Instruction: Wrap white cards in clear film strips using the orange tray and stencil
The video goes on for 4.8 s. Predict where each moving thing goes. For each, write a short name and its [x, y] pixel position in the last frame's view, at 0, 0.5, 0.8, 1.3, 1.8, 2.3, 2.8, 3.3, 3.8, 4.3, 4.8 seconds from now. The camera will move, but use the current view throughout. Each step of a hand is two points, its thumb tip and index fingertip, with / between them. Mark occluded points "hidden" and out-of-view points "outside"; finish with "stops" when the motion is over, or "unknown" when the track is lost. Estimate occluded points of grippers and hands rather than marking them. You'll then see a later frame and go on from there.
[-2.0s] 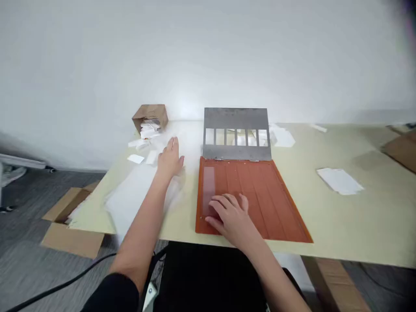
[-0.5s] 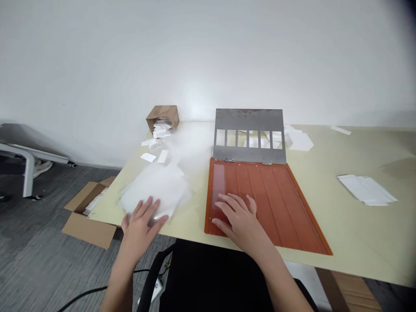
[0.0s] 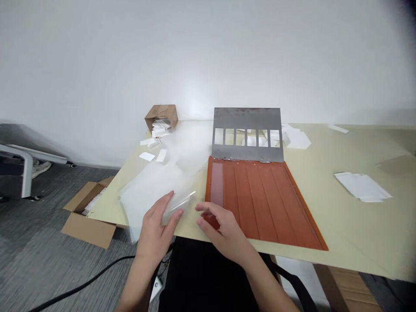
clear film backing sheet: [173, 195] [197, 193] [202, 193] [210, 191] [210, 190] [207, 189] [202, 189] [183, 185] [191, 186] stops
left hand: [179, 210]/[173, 193] [196, 218]/[202, 209] [198, 222]/[205, 215] [197, 221]/[203, 223] [197, 221]/[204, 215] [209, 215]/[204, 214] [208, 212]/[207, 216] [209, 214]/[214, 219] [210, 216]/[217, 219] stops
right hand: [199, 220]/[195, 210] [205, 217]/[199, 220] [206, 219]/[197, 219] [204, 223]/[197, 226] [208, 221]/[202, 224] [206, 225]/[208, 233] [212, 223]/[212, 222] [215, 219]/[213, 212] [219, 218]/[211, 211] [222, 218]/[213, 212] [222, 220]/[217, 209]

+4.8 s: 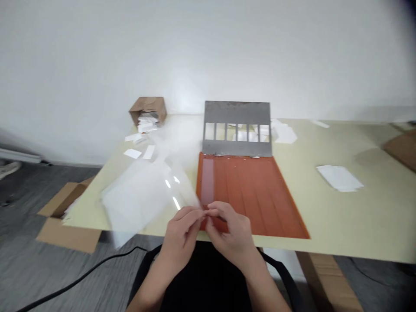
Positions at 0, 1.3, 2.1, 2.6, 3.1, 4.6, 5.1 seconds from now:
clear film backing sheet: [179, 185] [179, 205] [201, 177] stops
clear film strip: hidden [203, 195] [219, 182] [220, 183] stops
left hand: [198, 219]/[208, 220] [161, 194]/[163, 201] [187, 173]/[190, 176] [188, 172]/[190, 175] [187, 172]/[189, 175] [184, 172]/[185, 175] [183, 172]/[185, 174]
right hand: [211, 219]/[206, 209] [223, 202]/[215, 204] [232, 207]/[224, 206] [232, 211]/[223, 209] stops

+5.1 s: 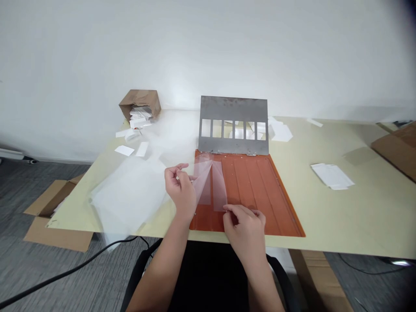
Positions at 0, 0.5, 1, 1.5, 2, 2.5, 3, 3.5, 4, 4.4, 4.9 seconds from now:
clear film backing sheet: [198, 176] [190, 173] [188, 172] [185, 180] [184, 181] [198, 183] [203, 180] stops
left hand: [180, 171]/[182, 173] [180, 171]/[180, 173] [174, 171]/[176, 175] [171, 181]/[172, 186] [171, 183]/[173, 188] [188, 191]/[191, 198] [205, 202]/[209, 208] [209, 206]/[209, 214] [212, 213]/[215, 221] [211, 211]/[214, 221] [207, 210]/[209, 218]
right hand: [232, 213]/[223, 210] [231, 213]/[223, 211] [223, 209]/[219, 207] [222, 206]/[219, 203] [220, 206]/[220, 200] [208, 213]/[204, 208] [221, 214]/[215, 210] [227, 215]/[216, 209] stops

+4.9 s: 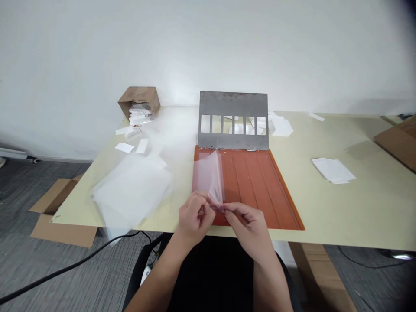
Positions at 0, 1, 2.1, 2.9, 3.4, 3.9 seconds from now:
left hand: [207, 204]/[208, 212] [200, 197]/[200, 200] [185, 184]/[187, 189] [179, 176]/[176, 181] [180, 178]/[177, 181] unknown
right hand: [225, 210]/[217, 206] [225, 205]/[220, 212] [232, 202]/[228, 208] [235, 203]/[232, 210] stops

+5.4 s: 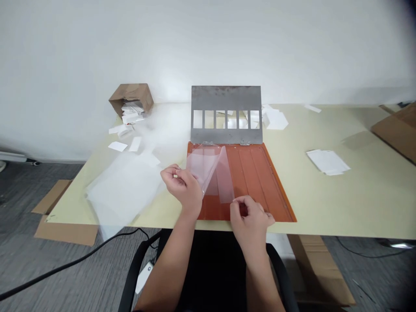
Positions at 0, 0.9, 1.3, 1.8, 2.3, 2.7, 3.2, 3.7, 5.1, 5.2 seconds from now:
clear film backing sheet: [201, 169] [202, 168] [202, 168] [201, 167] [198, 158] [190, 159] [191, 166] [190, 166] [182, 157] [177, 159]
clear film strip: [225, 176] [227, 177] [227, 178] [227, 174] [226, 175] [225, 173] [224, 172] [223, 172] [222, 165] [222, 165]
left hand: [179, 169]/[178, 174] [181, 168]/[180, 174] [181, 170]/[179, 173] [180, 166]/[179, 170] [184, 162]/[184, 165] [180, 163]/[178, 168] [170, 175]/[169, 179] [168, 176]/[167, 180] [187, 168]/[183, 177] [188, 171]/[183, 180]
right hand: [237, 203]/[233, 206] [239, 206]/[235, 209] [239, 206]/[236, 211] [238, 201]/[236, 206] [237, 199]/[235, 204] [232, 195]/[230, 190] [229, 193]/[229, 189] [228, 192]/[229, 187] [210, 183]/[208, 178] [210, 184]/[209, 178]

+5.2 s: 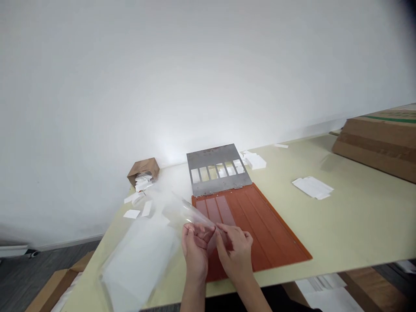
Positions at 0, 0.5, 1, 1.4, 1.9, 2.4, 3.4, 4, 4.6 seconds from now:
clear film backing sheet: [187, 215] [190, 211] [203, 209] [204, 212] [204, 210] [204, 210] [208, 208] [221, 210] [216, 213]
clear film strip: hidden hidden hidden hidden hidden hidden [226, 226] [231, 215] [232, 212]
left hand: [196, 224]/[195, 234] [197, 224]/[196, 224] [216, 233]/[212, 234] [220, 235]/[216, 239] [219, 234]/[216, 238] [221, 233]/[215, 238] [206, 228]/[204, 233] [203, 226]/[198, 233] [198, 225]/[193, 232]
right hand: [219, 233]/[217, 227] [219, 238]/[216, 231] [220, 238]/[215, 232] [227, 238]/[220, 233] [227, 239]/[220, 235] [229, 240]/[223, 234] [236, 230]/[234, 232] [246, 226]/[245, 228] [252, 226]/[251, 230]

